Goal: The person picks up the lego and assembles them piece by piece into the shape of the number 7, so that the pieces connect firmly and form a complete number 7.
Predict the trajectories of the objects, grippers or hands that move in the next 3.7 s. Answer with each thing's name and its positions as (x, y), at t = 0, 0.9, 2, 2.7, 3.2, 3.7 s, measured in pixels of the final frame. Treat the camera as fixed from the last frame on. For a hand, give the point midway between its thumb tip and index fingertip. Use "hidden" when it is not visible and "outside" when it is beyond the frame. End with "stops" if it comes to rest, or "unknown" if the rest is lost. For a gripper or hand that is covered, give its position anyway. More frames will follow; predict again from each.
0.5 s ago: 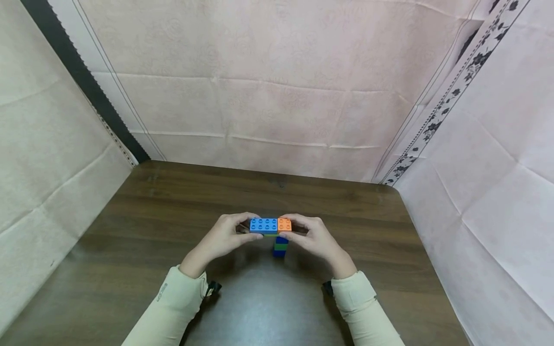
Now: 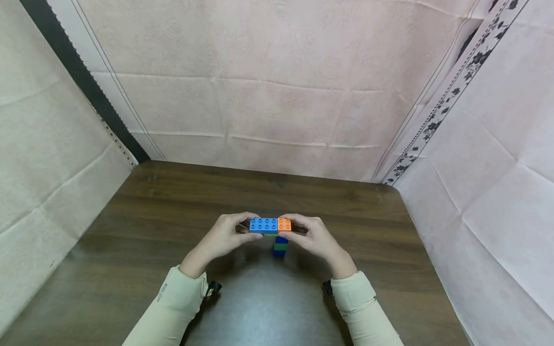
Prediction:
left hand: (260, 230) (260, 229) (255, 229) (256, 226) (257, 218) (259, 219)

